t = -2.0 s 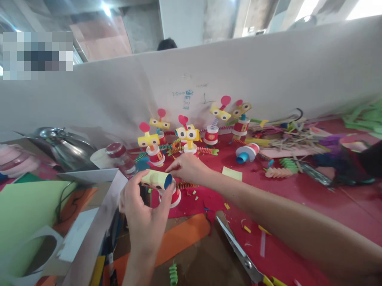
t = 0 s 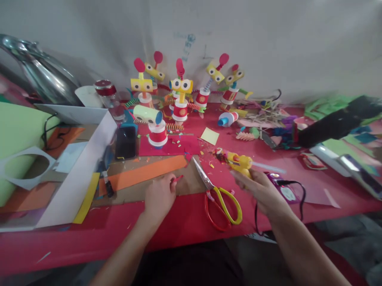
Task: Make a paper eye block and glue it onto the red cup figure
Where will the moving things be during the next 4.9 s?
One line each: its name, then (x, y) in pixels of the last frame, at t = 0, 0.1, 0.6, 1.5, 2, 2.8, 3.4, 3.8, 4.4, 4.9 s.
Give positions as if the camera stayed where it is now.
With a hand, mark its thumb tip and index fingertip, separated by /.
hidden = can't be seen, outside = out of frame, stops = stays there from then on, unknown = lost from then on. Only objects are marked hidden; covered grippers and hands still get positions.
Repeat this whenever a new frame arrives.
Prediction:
small red paper strip: (178, 179) (178, 178) (178, 180) (178, 180) (179, 185) (180, 181) (178, 183) (174, 172) (177, 160) (164, 126)
yellow hot glue gun: (238, 162) (222, 172) (203, 181) (232, 160) (217, 179) (204, 179) (207, 177) (238, 158) (235, 165) (235, 165)
left hand: (173, 182)/(175, 180) (173, 182)/(175, 182) (173, 184)/(175, 183) (173, 182)/(176, 180) (177, 186)/(183, 183) (175, 187)/(180, 185) (174, 187)/(180, 184) (167, 179)/(168, 173) (170, 167)/(162, 165) (153, 136)/(126, 121)
right hand: (230, 172)/(228, 170) (217, 183)/(215, 182) (205, 187)/(213, 199) (228, 165)/(231, 171) (216, 183)/(220, 198) (203, 185)/(212, 198) (206, 184)/(212, 197) (236, 164)/(239, 170) (176, 165)/(174, 163) (183, 101)/(181, 98)

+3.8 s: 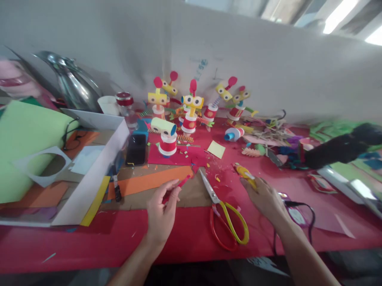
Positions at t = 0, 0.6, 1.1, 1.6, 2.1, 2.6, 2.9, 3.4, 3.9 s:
small red paper strip: (183, 182) (189, 171) (179, 138) (170, 108) (171, 113) stops
left hand: (177, 188)/(177, 182) (183, 177)/(173, 174) (168, 146)/(145, 131) (172, 131)/(155, 120) (175, 129)/(161, 116) (174, 130)/(160, 116) (174, 129)/(161, 116) (174, 129)/(161, 116) (174, 130)/(158, 116)
right hand: (243, 180)/(246, 186) (188, 176)/(185, 173) (199, 118)/(197, 115) (177, 107)/(174, 107) (176, 111)/(174, 109) (177, 113)/(172, 112) (176, 113)/(171, 110) stops

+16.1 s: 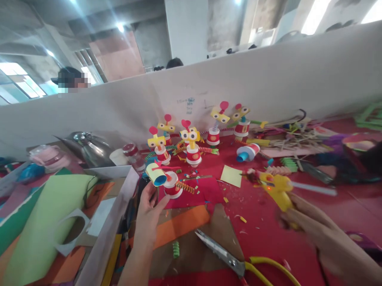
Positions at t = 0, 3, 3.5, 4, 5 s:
small red paper strip: (160, 168) (160, 179) (163, 176) (167, 176) (168, 175)
yellow hot glue gun: (277, 188) (251, 182) stops
left hand: (167, 194)/(157, 181) (177, 196)/(170, 186) stops

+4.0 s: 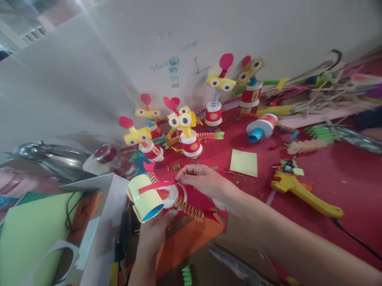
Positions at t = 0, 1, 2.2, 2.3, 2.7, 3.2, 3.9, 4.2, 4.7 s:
red cup figure with pale yellow tube head: (159, 196) (160, 195) (154, 197) (149, 192) (153, 198) (159, 193) (154, 196) (160, 189) (162, 186)
small red paper strip: (156, 186) (158, 183) (151, 187) (151, 180) (146, 187) (154, 177) (146, 186) (155, 172) (160, 168)
left hand: (177, 208)/(167, 191) (176, 207)/(168, 191) (178, 210)/(166, 189) (178, 210)/(166, 187) (179, 210)/(165, 189) (180, 210)/(165, 186) (179, 209)/(166, 188) (179, 209)/(165, 185) (178, 208)/(163, 184)
right hand: (176, 176)/(179, 180) (176, 180)/(179, 183) (170, 192)/(169, 185) (168, 190)/(170, 193) (166, 182)/(172, 194) (176, 178)/(168, 185) (177, 185)/(177, 198) (178, 175)/(177, 186) (181, 175)/(178, 183)

